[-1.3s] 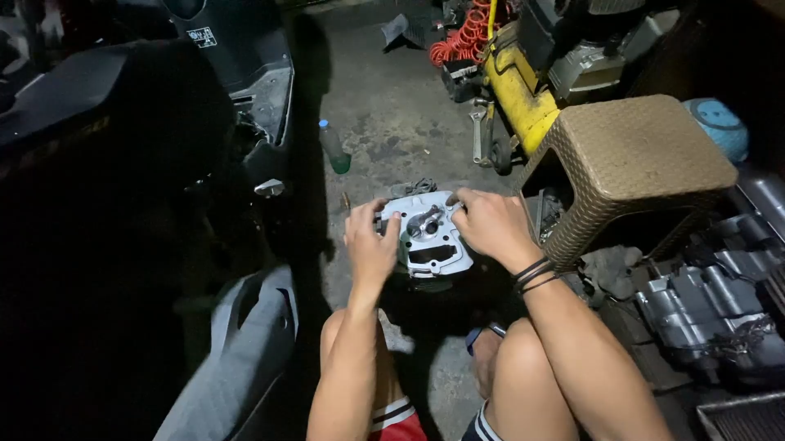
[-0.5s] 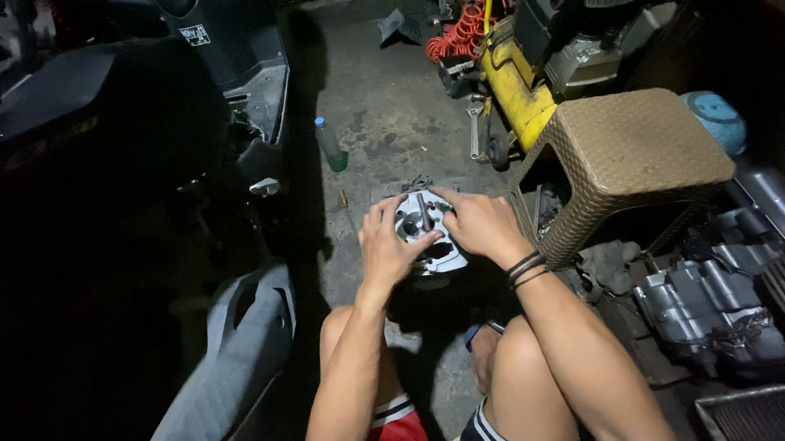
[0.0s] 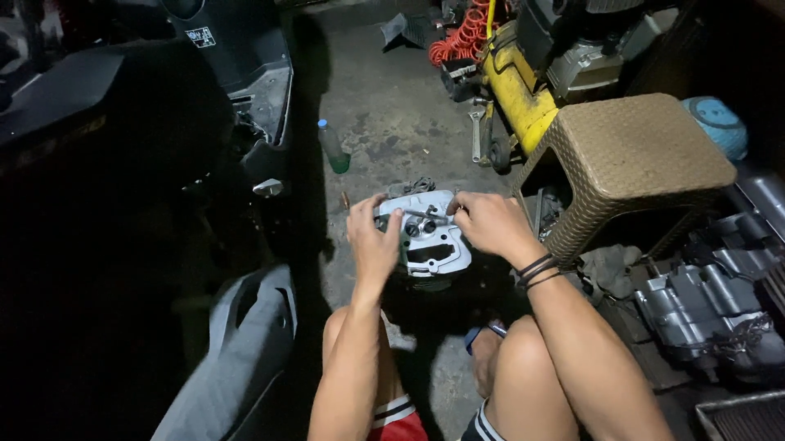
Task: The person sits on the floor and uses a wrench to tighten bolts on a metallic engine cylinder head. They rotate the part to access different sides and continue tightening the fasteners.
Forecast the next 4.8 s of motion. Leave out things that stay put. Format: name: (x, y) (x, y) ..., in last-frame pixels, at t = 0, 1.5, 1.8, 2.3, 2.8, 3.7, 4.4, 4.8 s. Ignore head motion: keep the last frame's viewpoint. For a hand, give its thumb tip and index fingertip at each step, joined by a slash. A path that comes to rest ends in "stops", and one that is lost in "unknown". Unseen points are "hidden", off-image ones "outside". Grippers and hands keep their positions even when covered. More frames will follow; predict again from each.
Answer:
left hand: (398, 210)/(385, 194) (428, 237)/(402, 195) (438, 246)/(412, 199) (450, 254)/(404, 188) (409, 217)/(399, 198) (420, 228)/(407, 210) (380, 238)/(367, 224) (382, 239)/(369, 226)
right hand: (461, 212)/(458, 214) (453, 217)/(434, 201) (450, 220)/(436, 210) (450, 222)/(441, 222) (454, 223)/(449, 214) (440, 216)/(433, 204) (418, 208)/(435, 204) (428, 216)/(431, 208)

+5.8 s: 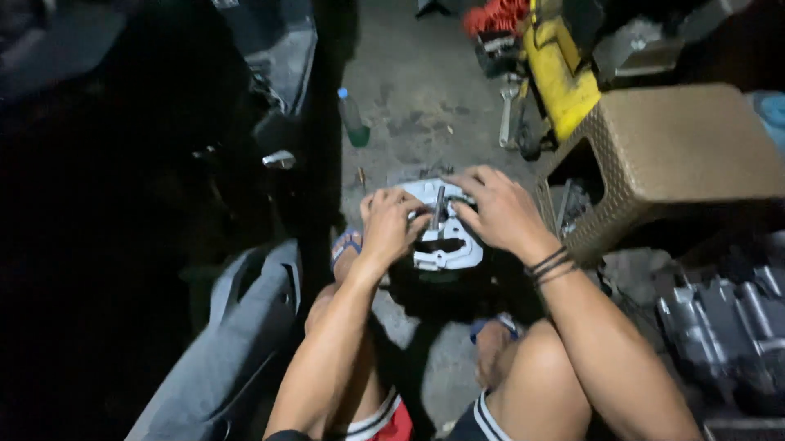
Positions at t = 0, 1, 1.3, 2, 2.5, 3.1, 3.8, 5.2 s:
right hand: (455, 206)/(449, 180) (428, 199)/(442, 198) (425, 200)/(446, 205) (432, 202)/(443, 201) (431, 199)/(440, 195) (432, 201)/(444, 200) (434, 202)/(440, 194) (430, 200)/(433, 193)

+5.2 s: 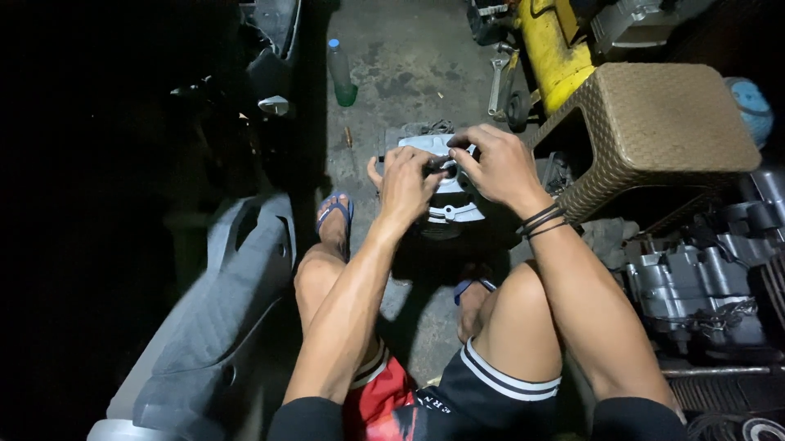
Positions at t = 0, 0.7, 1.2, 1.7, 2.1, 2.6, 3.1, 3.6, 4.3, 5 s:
right hand: (453, 152)/(456, 144) (452, 147)/(454, 142) (453, 145)/(454, 139) (453, 145)/(455, 139) (453, 146)/(454, 136) (456, 143)/(458, 137) (461, 138)/(460, 131) (465, 137)/(462, 130) (463, 138)/(461, 131) (456, 147)/(463, 142)

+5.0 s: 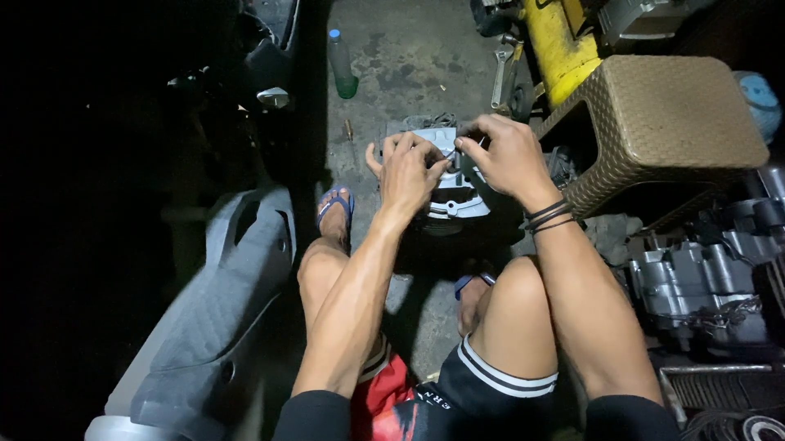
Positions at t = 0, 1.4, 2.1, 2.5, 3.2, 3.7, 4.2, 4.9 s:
left hand: (447, 163)/(441, 162) (443, 167)/(428, 132) (402, 162)/(401, 151) (407, 166)/(406, 154) (408, 167)/(407, 156) (437, 182)/(425, 138) (441, 166)/(443, 159) (441, 167)/(443, 161)
right hand: (458, 141)/(466, 135) (461, 143)/(468, 142) (461, 146)/(464, 138) (461, 143)/(470, 142) (462, 144)/(465, 141) (450, 153)/(449, 126) (447, 149)/(451, 130) (466, 147)/(451, 141)

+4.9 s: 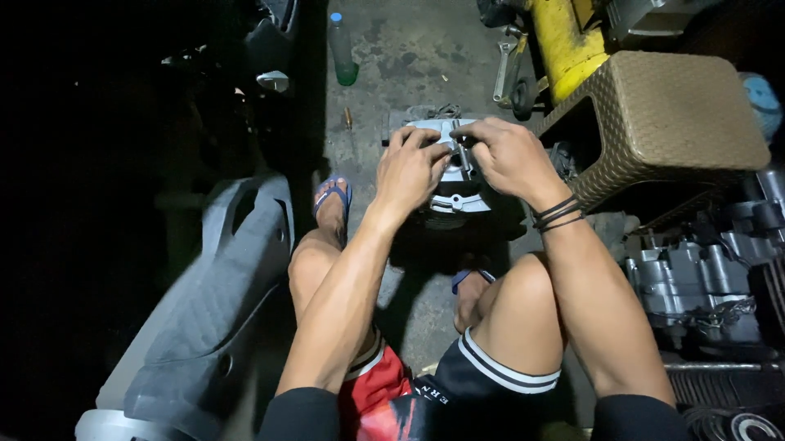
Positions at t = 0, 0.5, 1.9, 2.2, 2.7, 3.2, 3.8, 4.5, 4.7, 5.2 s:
right hand: (475, 140)/(459, 133) (461, 147)/(474, 147) (468, 146)/(465, 147) (467, 147)/(462, 134) (477, 157)/(474, 160) (478, 153)/(475, 135) (486, 159)/(468, 137) (484, 160)/(467, 145) (479, 158)/(466, 135) (487, 162)/(477, 155)

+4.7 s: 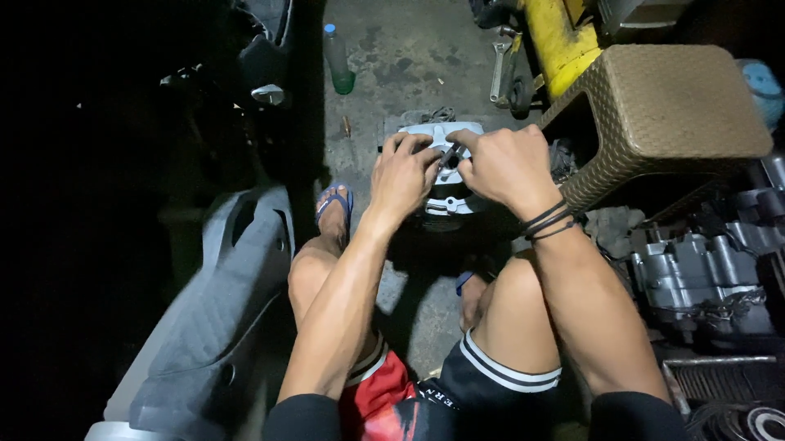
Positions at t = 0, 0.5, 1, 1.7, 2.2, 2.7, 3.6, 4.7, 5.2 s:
left hand: (435, 164)/(439, 159) (437, 163)/(440, 158) (433, 165)/(435, 162) (439, 190)/(437, 162) stops
right hand: (469, 160)/(456, 138) (477, 164)/(467, 158) (476, 152)/(466, 133) (466, 169)/(455, 138) (472, 165)/(481, 160) (438, 172)/(449, 140) (436, 158)/(461, 140) (456, 158)/(464, 158) (447, 152)/(471, 144)

